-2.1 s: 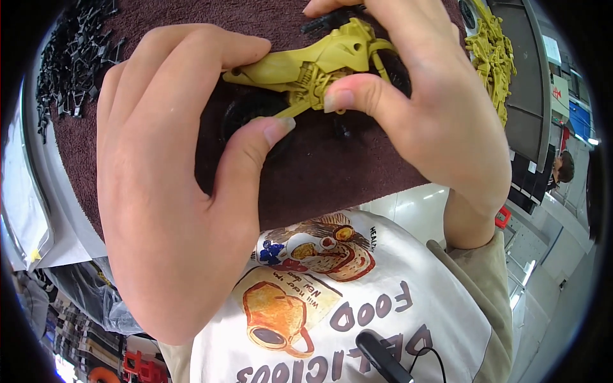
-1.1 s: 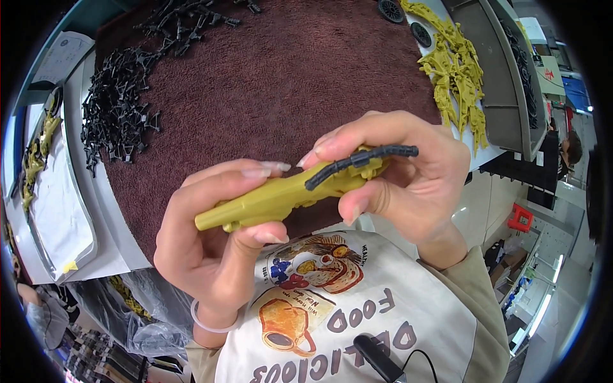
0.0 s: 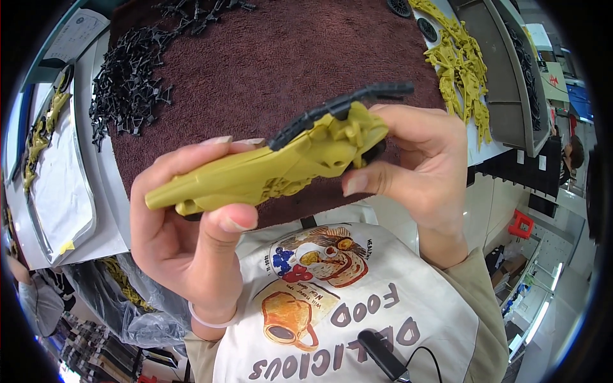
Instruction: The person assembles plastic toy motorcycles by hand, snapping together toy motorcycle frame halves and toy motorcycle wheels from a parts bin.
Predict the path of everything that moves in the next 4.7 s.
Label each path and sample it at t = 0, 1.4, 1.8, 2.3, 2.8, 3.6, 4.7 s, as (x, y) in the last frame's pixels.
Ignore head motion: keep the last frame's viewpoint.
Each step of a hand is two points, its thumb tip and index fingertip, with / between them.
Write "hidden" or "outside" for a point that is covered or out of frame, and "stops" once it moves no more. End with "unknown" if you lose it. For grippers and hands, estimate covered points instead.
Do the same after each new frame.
assembled yellow toy motorcycle: (278, 168) (322, 188) (330, 229) (280, 159) (25, 214) (36, 207) (35, 206)
left hand: (255, 215)/(200, 139) (290, 222)/(257, 181) (307, 237)/(274, 220) (258, 194)/(236, 154) (24, 227)/(23, 215) (48, 195)/(37, 193) (161, 235)/(153, 231)
right hand: (340, 182)/(335, 137) (296, 228)/(295, 153) (287, 250)/(295, 199) (276, 213)/(278, 124) (292, 146)/(283, 78) (275, 159)/(263, 145) (228, 158)/(228, 147)

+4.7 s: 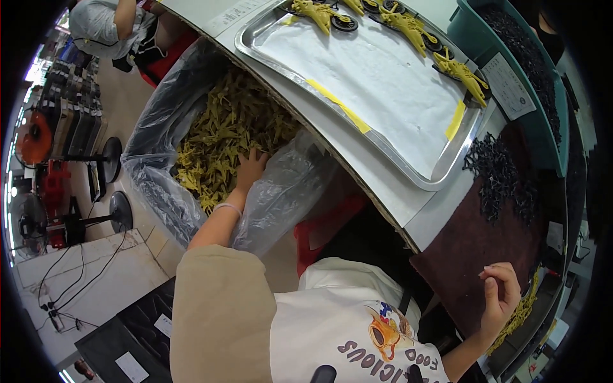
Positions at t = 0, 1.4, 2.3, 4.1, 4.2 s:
yellow motorcycle frame half with axle pegs: hidden (480, 280) (475, 266) (471, 284) (472, 283)
yellow motorcycle frame half with sockets: hidden (497, 283) (511, 330) (505, 261) (505, 261)
black toy front wheel: hidden hidden (550, 293) (531, 273) (531, 273)
left hand: (266, 167)/(263, 155) (507, 276)/(486, 288) (512, 245)/(488, 284) (483, 280)/(490, 265) (485, 279)/(492, 263)
right hand: (487, 277)/(487, 272) (474, 302)/(495, 297) (507, 336)/(515, 333) (525, 277)/(533, 269) (526, 276)/(533, 267)

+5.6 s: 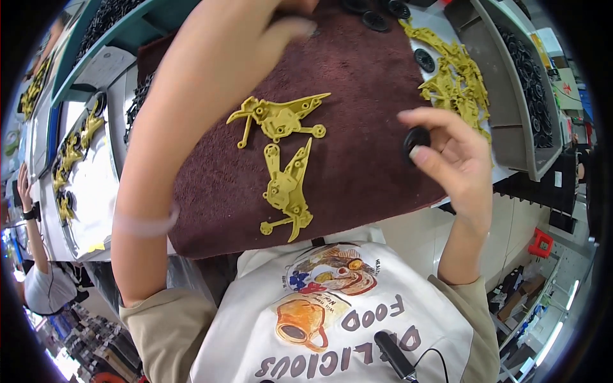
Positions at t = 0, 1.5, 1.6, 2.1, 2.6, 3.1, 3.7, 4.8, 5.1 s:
black toy front wheel: (416, 144) (344, 191) (346, 188) (315, 208) stops
black toy handlebar: hidden hidden hidden hidden hidden hidden (274, 71) (297, 167) (297, 167)
left hand: (302, 33)/(302, 10) (252, 211)/(233, 189) (253, 212)/(237, 187) (254, 218)/(237, 196) (177, 186)/(159, 173) (188, 141)/(179, 125) (170, 141)/(167, 128) (292, 244)/(276, 230) (307, 249)/(295, 235)
right hand: (418, 149)/(415, 116) (357, 193)/(350, 167) (357, 194)/(350, 164) (328, 216)/(317, 191) (348, 133)/(337, 106) (257, 49)/(250, 37) (287, 82)/(278, 70) (334, 162)/(321, 139) (300, 242)/(306, 218)

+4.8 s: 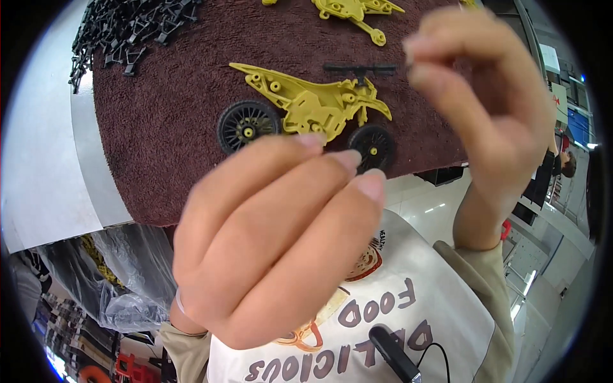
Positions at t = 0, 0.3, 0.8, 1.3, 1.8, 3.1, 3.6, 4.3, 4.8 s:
yellow motorcycle frame half with axle pegs: (311, 107) (311, 107) (308, 123) (312, 122) (313, 111) (300, 99) (300, 100) (303, 93) (292, 101)
yellow motorcycle frame half with sockets: (345, 9) (345, 9) (345, 9) (345, 9) (345, 9) (345, 9) (345, 9) outside (409, 35)
black toy front wheel: (372, 148) (372, 148) (366, 129) (367, 122) (371, 93) (387, 67) (356, 112) (363, 103) (363, 102)
black toy rear wheel: (249, 129) (249, 129) (277, 178) (287, 187) (301, 180) (269, 159) (271, 157) (260, 151) (251, 147)
black toy handlebar: (359, 70) (359, 70) (311, 69) (315, 66) (297, 46) (302, 49) (303, 49) (314, 49) (303, 43)
black toy kickstand: hidden hidden (404, 128) (391, 135) (362, 136) (324, 137) (323, 136) (323, 134) (318, 134)
left hand: (341, 195)/(358, 167) (365, 203)/(391, 176) (259, 136)/(240, 118) (280, 124)/(257, 132) (285, 112)/(280, 122) (262, 104)/(255, 107) (261, 102)/(252, 103) (265, 101)/(255, 82) (232, 62)/(223, 31)
right hand: (426, 72)/(418, 36) (373, 190)/(357, 153) (414, 127)/(414, 111) (388, 139)/(393, 110) (371, 147)/(378, 134) (394, 85)/(385, 50) (364, 103)/(362, 82) outside (489, 134)/(448, 48)

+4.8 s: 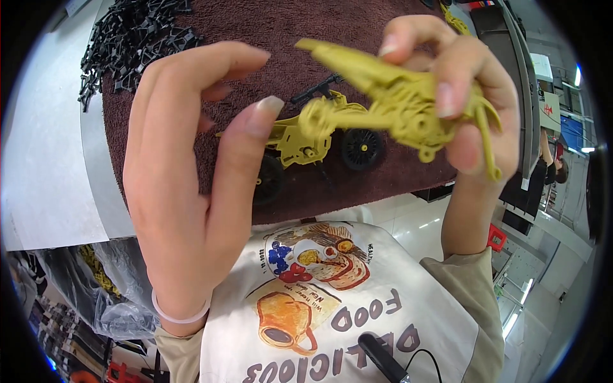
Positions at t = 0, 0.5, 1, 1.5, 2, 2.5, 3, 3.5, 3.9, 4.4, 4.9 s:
yellow motorcycle frame half with sockets: (407, 103) (329, 151) (318, 147) (302, 140) (301, 140) (303, 140) (300, 137) (303, 138) (307, 139) (301, 138) (320, 145)
black toy front wheel: (363, 147) hidden hidden hidden hidden (368, 134) hidden hidden hidden (356, 129) hidden
black toy rear wheel: (265, 179) (265, 179) (265, 179) (265, 179) (248, 179) (252, 180) (252, 175) (253, 174) (257, 175) (252, 166) hidden
black toy handlebar: (316, 89) (316, 89) (316, 89) (316, 89) (314, 92) (311, 93) (306, 90) (307, 90) (316, 92) (301, 89) (322, 76)
black toy kickstand: (323, 172) (323, 172) (323, 172) (323, 172) (317, 181) (315, 181) (311, 176) (313, 175) (319, 179) (308, 168) (331, 169)
left hand: (254, 103)/(245, 67) (285, 197)/(266, 118) (275, 196)/(274, 130) (257, 181)/(260, 124) (269, 183)/(261, 124) (273, 189)/(266, 123) (271, 187)/(265, 125) (255, 190)/(255, 129) (266, 196)/(269, 128) (256, 195)/(255, 127) (286, 206)/(266, 139)
right hand: (469, 179)/(443, 100) (404, 151)/(356, 123) (344, 177)/(337, 113) (339, 160)/(336, 102) (337, 158)/(333, 103) (336, 159)/(338, 98) (337, 162)/(338, 105) (336, 165)/(333, 109) (325, 158)/(341, 108) (321, 162)/(334, 109) (349, 177)/(354, 112)

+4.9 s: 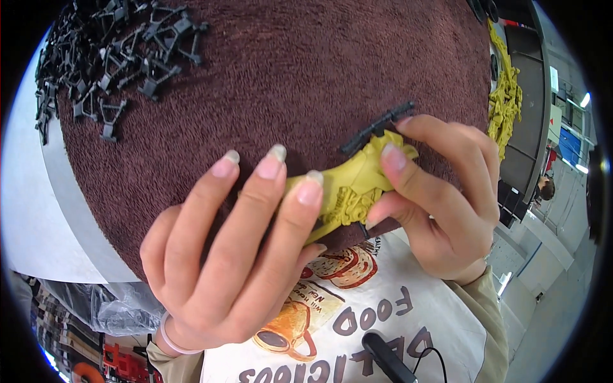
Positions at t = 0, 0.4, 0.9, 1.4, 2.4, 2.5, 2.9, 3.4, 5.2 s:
yellow motorcycle frame half with axle pegs: hidden (328, 200) (340, 212) (357, 262) (394, 282) (394, 296) (405, 304) (417, 311) hidden
yellow motorcycle frame half with sockets: (350, 190) (346, 220) (347, 230) (350, 267) (383, 281) (379, 296) (393, 276) (424, 282) hidden
black toy rear wheel: hidden hidden hidden hidden hidden (280, 338) (330, 303) (482, 297) hidden
black toy handlebar: (377, 127) (382, 157) (404, 189) (430, 271) (471, 283) (469, 296) hidden hidden (24, 244)
black toy kickstand: (365, 231) (363, 251) hidden hidden hidden hidden hidden (352, 304) hidden
left hand: (304, 246)/(290, 184) (303, 271)/(300, 216) (296, 246)/(308, 230) (327, 282)/(296, 247) (378, 319)/(345, 258) (377, 346)/(335, 264) (375, 317)/(386, 286) (375, 305)/(361, 283) unknown
right hand: (372, 217)/(392, 154) (376, 223)/(410, 138) (377, 251)/(394, 183) (387, 312)/(402, 218) (423, 301)/(429, 212) (420, 301)/(432, 221) (385, 275)/(397, 234) (383, 322)/(424, 267) (342, 232)/(342, 211)

